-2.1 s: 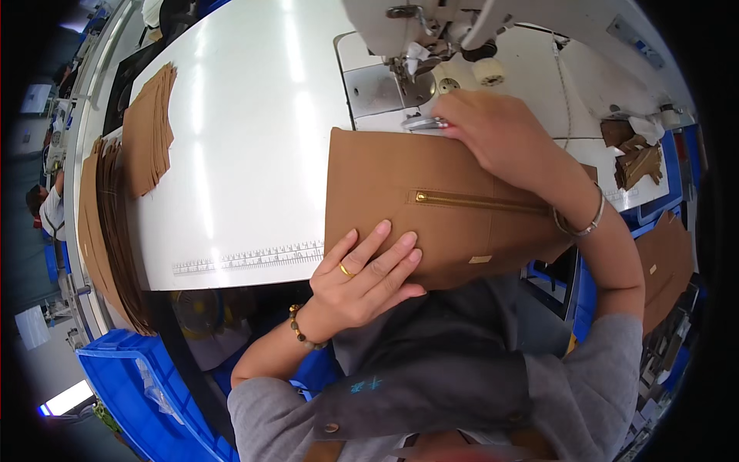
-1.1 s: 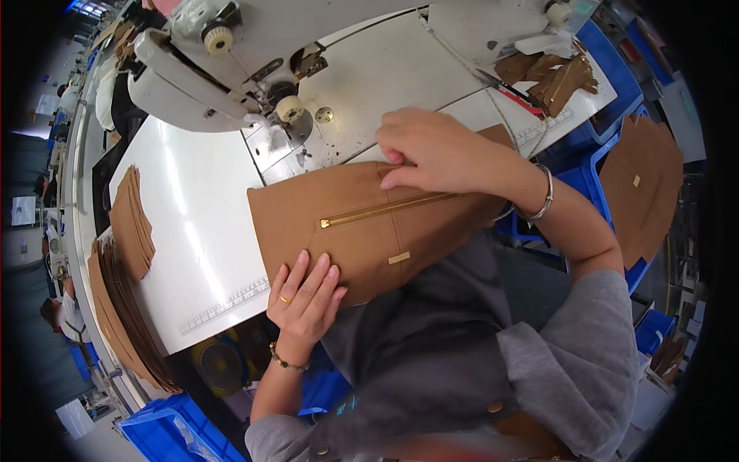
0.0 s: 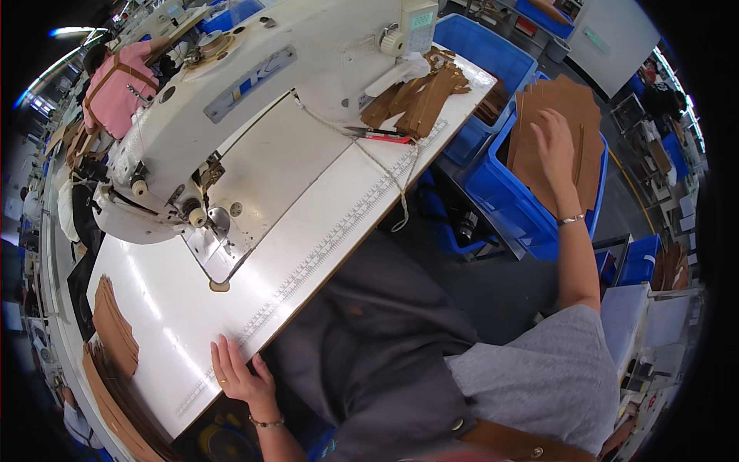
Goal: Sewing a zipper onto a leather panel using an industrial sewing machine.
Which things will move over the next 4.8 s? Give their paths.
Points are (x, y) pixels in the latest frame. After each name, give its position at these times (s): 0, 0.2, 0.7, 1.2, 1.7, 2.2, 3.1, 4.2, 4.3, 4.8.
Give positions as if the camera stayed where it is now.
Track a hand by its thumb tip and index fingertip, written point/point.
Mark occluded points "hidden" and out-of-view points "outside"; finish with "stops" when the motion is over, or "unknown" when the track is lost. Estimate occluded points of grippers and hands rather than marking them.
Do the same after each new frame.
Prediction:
brown panel with sewn-in zipper: (558, 144) (543, 129) stops
brown zipper with gold teeth: hidden hidden hidden hidden (459, 99) (278, 294) (280, 278) (285, 267) stops
left hand: (254, 354)/(226, 339) (253, 357)/(230, 341) (257, 358)/(235, 343) (261, 358)/(238, 342) (274, 356)/(279, 333) (266, 293)/(273, 268) (216, 261)/(210, 233) (117, 334)/(117, 336) (121, 344)/(122, 346) (112, 320)/(116, 309)
right hand: (534, 124)/(539, 111) (464, 98)/(453, 86) (447, 88)/(434, 80) (425, 88)/(415, 83) (418, 106)/(406, 93) (320, 310)/(318, 306) (277, 260)/(262, 259) (272, 240)/(254, 246) stops

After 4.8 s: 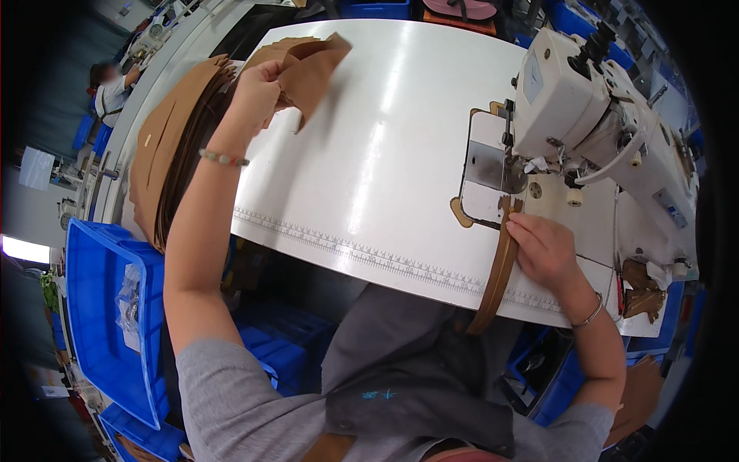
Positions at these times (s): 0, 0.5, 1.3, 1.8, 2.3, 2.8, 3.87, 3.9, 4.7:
brown zipper with gold teeth: (501, 266) (494, 276) (526, 264) (513, 273) (514, 268) (515, 268) hidden hidden hidden
small brown pocket lining: (309, 76) (443, 258) (488, 255) (482, 263) (479, 266) (485, 269) (502, 241) (502, 242) (503, 250)
left hand: (287, 73)/(303, 72) (403, 250)/(401, 221) (466, 217)/(457, 211) (454, 216)/(480, 201) (455, 225)/(491, 198) (471, 229)/(493, 198) (440, 314)/(456, 295) (439, 316)/(455, 298) (482, 222)/(497, 184)
right hand: (516, 238)/(510, 225) (506, 258)/(504, 244) (527, 230)/(508, 201) (514, 230)/(494, 199) (508, 227)/(505, 206) (516, 229)/(503, 208) (485, 315)/(476, 283) (482, 324)/(474, 292) unknown

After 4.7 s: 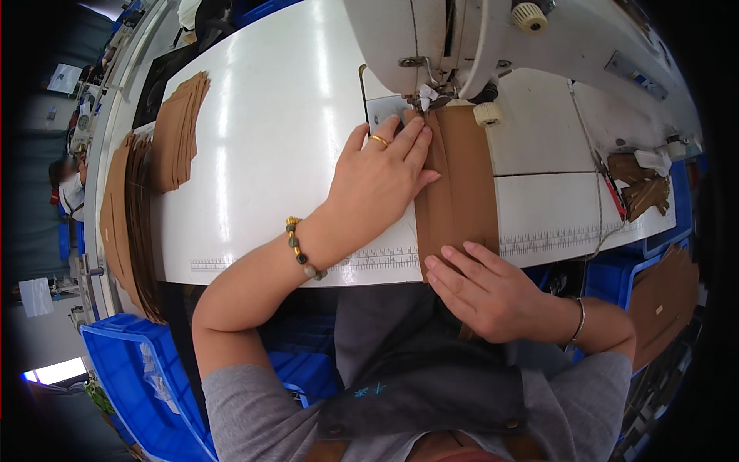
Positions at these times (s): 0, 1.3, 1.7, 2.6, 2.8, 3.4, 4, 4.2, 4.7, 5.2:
small brown pocket lining: (458, 199) (466, 204) (467, 211) (470, 211) (472, 209) (473, 202) (473, 200) (473, 199) (472, 187) (474, 191)
left hand: (425, 178)/(424, 131) (422, 211)/(420, 143) (424, 224)/(422, 152) (430, 219)/(424, 150) (431, 216)/(425, 147) (433, 215)/(436, 159) (430, 215)/(438, 170) (428, 207)/(436, 167) (419, 199)/(434, 166) (425, 226)/(439, 187)

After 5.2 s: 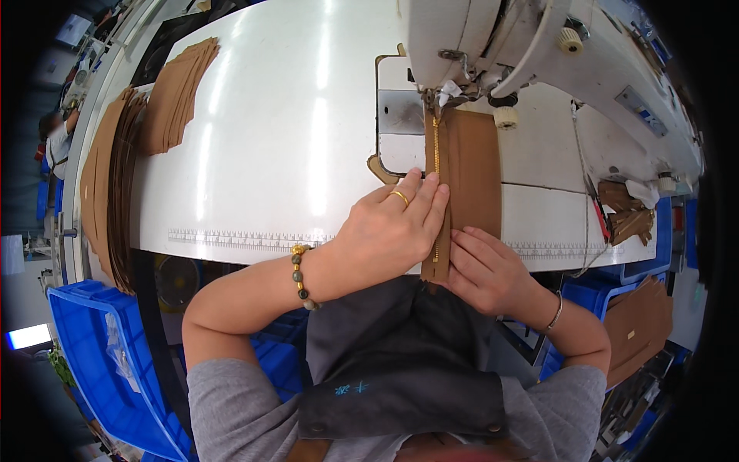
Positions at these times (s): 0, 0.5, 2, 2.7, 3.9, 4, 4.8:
small brown pocket lining: (469, 194) (462, 198) (467, 193) (466, 199) (465, 198) (466, 200) (477, 245)
brown slotted leather panel: hidden hidden hidden (108, 170) (106, 190) (105, 180) (354, 222)
brown slotted leather panel: hidden hidden hidden hidden (123, 190) (123, 190) (225, 201)
left hand: (417, 222)/(436, 185) (414, 232)/(438, 192) (418, 246)/(441, 213) (430, 291)/(443, 234) (96, 204)/(92, 195) (101, 200)/(96, 188) (228, 203)/(205, 181)
right hand: (441, 278)/(448, 263) (458, 199)/(464, 176) (443, 287)/(440, 276) (437, 206)/(433, 144) (444, 220)/(443, 142) (443, 221)/(443, 143) (441, 203)/(446, 159)

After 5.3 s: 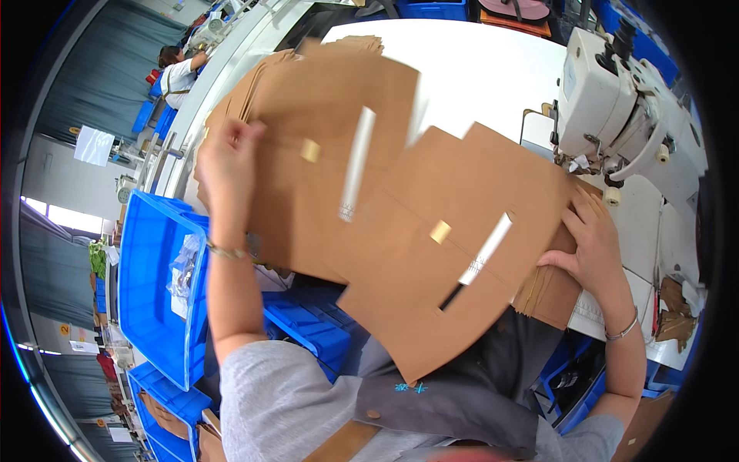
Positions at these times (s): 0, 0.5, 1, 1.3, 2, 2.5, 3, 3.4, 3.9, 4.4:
brown zipper with gold teeth: hidden (544, 242) (538, 242) hidden hidden hidden (542, 223) (543, 218) hidden hidden
small brown pocket lining: (554, 277) (560, 253) (554, 259) (548, 291) hidden hidden (561, 308) (559, 308) (550, 308) (556, 306)
brown slotted leather panel: (453, 240) (453, 240) (420, 222) (472, 258) (487, 294) (483, 294) (479, 261) (478, 256) stops
brown slotted leather panel: (323, 159) (232, 115) stops
left hand: (257, 125)/(242, 134) (334, 153)/(327, 124) (410, 290)/(459, 247) (491, 332)/(522, 274) (532, 243)/(551, 196) (534, 222)/(546, 181) (538, 180)/(541, 152) (537, 174)/(538, 152) (539, 228)/(577, 189) (541, 231)/(584, 194)
right hand: (540, 259)/(558, 206) (536, 267)/(558, 198) (529, 264)/(551, 198) (532, 251)/(550, 203) (554, 241)/(556, 209) (547, 247)/(556, 208) (552, 244)/(559, 215) (551, 241)/(558, 209) (539, 253)/(549, 218) (544, 246)/(550, 217)

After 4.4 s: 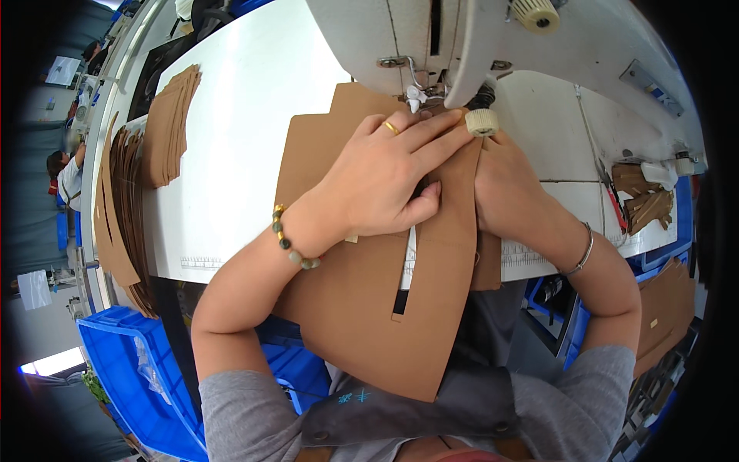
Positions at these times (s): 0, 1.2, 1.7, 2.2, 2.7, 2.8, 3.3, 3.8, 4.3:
brown slotted leather panel: (381, 231) (398, 210) stops
left hand: (429, 188)/(466, 123) (405, 173)/(407, 122) (405, 170)/(415, 123) (405, 179)/(418, 132) (406, 178)/(419, 130) (405, 177)/(418, 130) (404, 176)/(419, 132) (408, 165)/(418, 131) (420, 173)/(417, 134)
right hand: (445, 197)/(438, 165) (454, 198)/(428, 147) (454, 205)/(433, 148) (452, 207)/(432, 148) (454, 195)/(431, 147) (455, 196)/(432, 148) (454, 195)/(431, 146) (455, 199)/(435, 148) (495, 139)/(500, 125)

